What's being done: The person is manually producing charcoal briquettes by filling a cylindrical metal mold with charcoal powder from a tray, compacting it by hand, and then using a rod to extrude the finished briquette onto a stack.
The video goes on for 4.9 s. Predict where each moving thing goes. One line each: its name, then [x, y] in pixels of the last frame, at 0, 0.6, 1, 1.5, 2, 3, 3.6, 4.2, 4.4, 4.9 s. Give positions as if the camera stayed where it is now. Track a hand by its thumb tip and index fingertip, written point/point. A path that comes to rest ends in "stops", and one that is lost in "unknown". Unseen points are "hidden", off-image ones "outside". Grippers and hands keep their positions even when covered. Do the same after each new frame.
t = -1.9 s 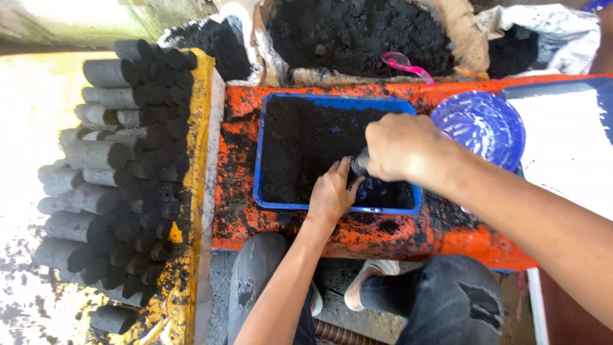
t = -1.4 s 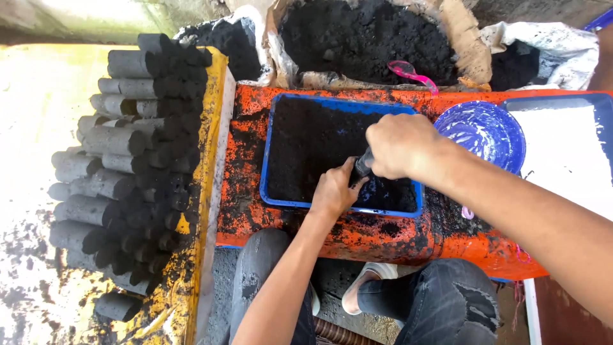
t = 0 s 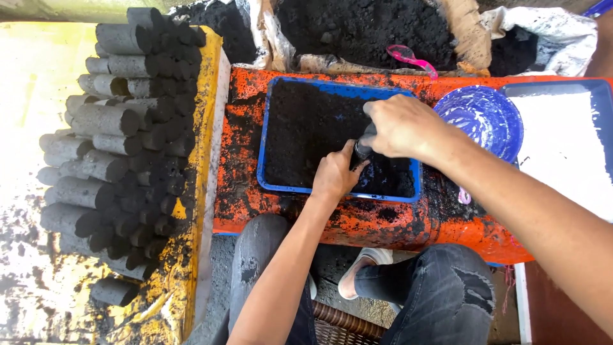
cylindrical metal mold: [361, 153] [359, 153] [367, 157] [340, 157] [351, 160] [332, 148] [379, 174] [384, 193] stops
dark plunger rod: [370, 134] [367, 137] [418, 170] [368, 207] [365, 214] [373, 219] [430, 170] [426, 168] [432, 168] [436, 169]
left hand: [366, 165]/[353, 144] [365, 167]/[355, 143] [352, 139]/[343, 126] [334, 133]/[321, 131] [365, 144]/[357, 152] [338, 124]/[335, 131] [385, 181]/[392, 164] [380, 199]/[398, 180] stops
right hand: [373, 142]/[373, 126] [364, 132]/[378, 121] [421, 169]/[436, 176] [359, 218]/[377, 203] [356, 225]/[363, 232] [380, 230]/[387, 257] [411, 187]/[407, 198] [402, 187]/[405, 193] [408, 187]/[410, 194] [409, 187]/[408, 192]

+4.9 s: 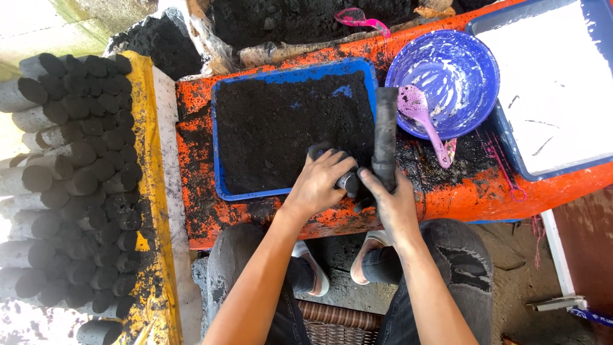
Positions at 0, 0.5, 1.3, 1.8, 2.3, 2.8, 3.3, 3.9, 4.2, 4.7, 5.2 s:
cylindrical metal mold: [348, 181] [356, 168] [314, 164] [314, 163] [310, 153] [281, 138] [284, 133] [288, 131] [316, 141] [321, 147] [331, 140]
dark plunger rod: [385, 144] [378, 144] [358, 150] [355, 153] [361, 151] [333, 191] [333, 189] [331, 188] [340, 190] [339, 188] [346, 187]
left hand: [345, 188]/[358, 163] [347, 178]/[352, 154] [314, 146]/[331, 153] [311, 141]/[322, 152] [299, 129]/[314, 142] [264, 114]/[282, 128] [272, 112]/[289, 125] [282, 112]/[295, 123] [324, 125]/[334, 139] [321, 127]/[331, 141] [344, 125]/[335, 132]
right hand: [358, 171]/[364, 175] [354, 175]/[368, 173] [333, 180]/[347, 168] [330, 190]/[345, 171] [344, 186]/[350, 192] [341, 219]/[355, 217] [341, 215]/[353, 220] [339, 211]/[349, 219] [333, 186]/[336, 200] [325, 189]/[332, 198] [336, 183]/[350, 172]

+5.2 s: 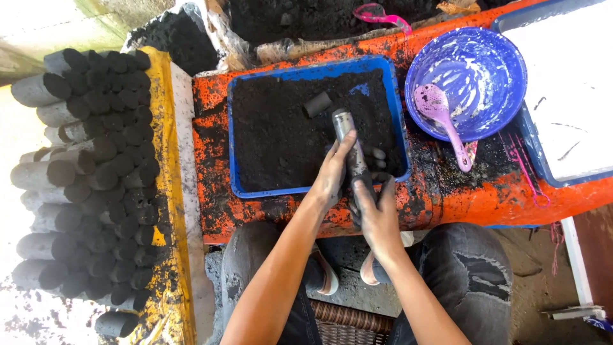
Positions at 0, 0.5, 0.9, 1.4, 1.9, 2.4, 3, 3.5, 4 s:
cylindrical metal mold: [349, 141] [332, 154] [320, 156] [358, 155] [363, 151] [353, 152] [369, 150] [370, 162] [360, 167]
dark plunger rod: [362, 190] [343, 202] [346, 203] [390, 180] [377, 186] [375, 184] [390, 180] [390, 192] [382, 196]
cylindrical charcoal briquette: [317, 104] [317, 104] [317, 104] [317, 104] [317, 104] [317, 101] [239, 143] outside outside
left hand: [364, 126]/[352, 132] [333, 111]/[312, 114] [313, 119]/[317, 129] [351, 122]/[329, 139] [358, 129]/[350, 104] [318, 117]/[318, 90] [250, 160]/[241, 115] outside outside/[57, 334]
right hand: [353, 185]/[366, 174] [339, 195]/[335, 187] [348, 205]/[344, 191] [367, 182]/[397, 166] [351, 178]/[370, 171] [352, 180]/[369, 176] [370, 175]/[386, 172] [369, 190]/[382, 182] [361, 196]/[375, 183]

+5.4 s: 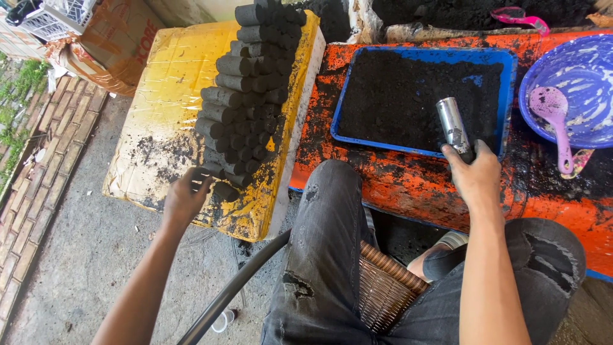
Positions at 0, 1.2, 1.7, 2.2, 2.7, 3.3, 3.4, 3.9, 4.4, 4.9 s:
cylindrical metal mold: [453, 126] [454, 125] [445, 103] [392, 89] [383, 89] [437, 95] [459, 78] [393, 68] [385, 64] [377, 64]
dark plunger rod: [466, 155] [467, 155] [449, 143] [424, 128] [440, 135] [472, 60] stops
left hand: [211, 181]/[204, 175] [201, 184]/[198, 172] [464, 76]/[438, 69] [395, 54]/[379, 65] [367, 61]/[384, 72] [421, 66]/[418, 88] [440, 81]/[421, 78] [406, 66]/[385, 52] [394, 59]/[372, 51] [386, 57]/[365, 49]
right hand: [446, 147]/[461, 150] [446, 146]/[463, 145] [435, 126]/[451, 123] [420, 142]/[429, 136] [442, 134]/[430, 154] [415, 97]/[433, 72] [437, 86]/[460, 72] [447, 92]/[459, 74] [395, 115]/[400, 103] [437, 113]/[448, 96]

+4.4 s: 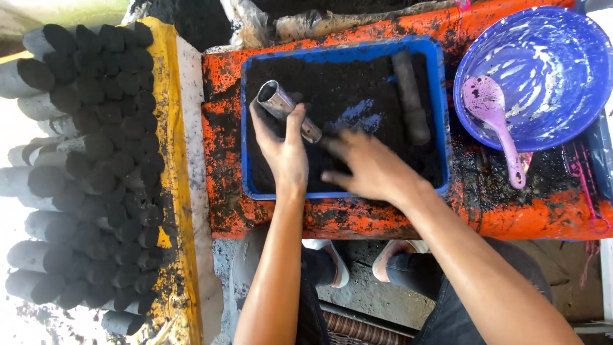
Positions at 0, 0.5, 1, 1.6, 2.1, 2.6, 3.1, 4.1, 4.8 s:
right hand: [323, 177]/[324, 150] [373, 155]/[380, 126] [352, 149]/[359, 149] [322, 188]/[320, 171] [351, 142]/[352, 141] [330, 182]/[328, 162] [373, 153]/[376, 144] [379, 139]/[380, 130] [395, 179]/[396, 163]

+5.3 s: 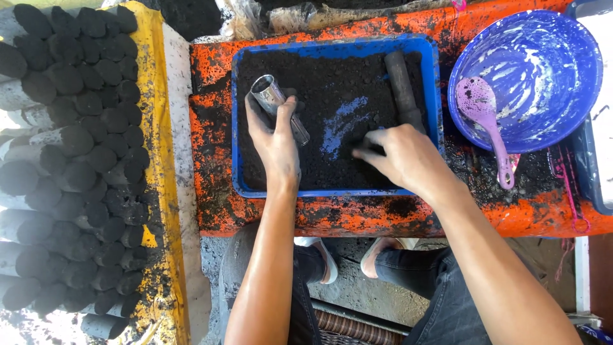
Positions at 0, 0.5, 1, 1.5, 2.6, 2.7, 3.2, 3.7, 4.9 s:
cylindrical metal mold: [280, 109] [280, 110] [279, 109] [331, 97] [364, 110] [383, 119] [379, 118] [337, 114] [343, 112]
left hand: [293, 92]/[250, 87] [292, 96]/[257, 87] [289, 96]/[261, 88] [347, 100]/[327, 78] [385, 119]/[369, 103] [399, 129]/[381, 111] [390, 132]/[377, 116] [356, 134]/[339, 107] [356, 129]/[342, 97]
right hand: [364, 158]/[367, 150] [350, 153]/[354, 139] [368, 153]/[364, 136] [327, 192]/[339, 173] [435, 79]/[425, 98] [471, 57]/[449, 66] [447, 44]/[403, 60] [369, 157]/[373, 134] [369, 143]/[370, 147]

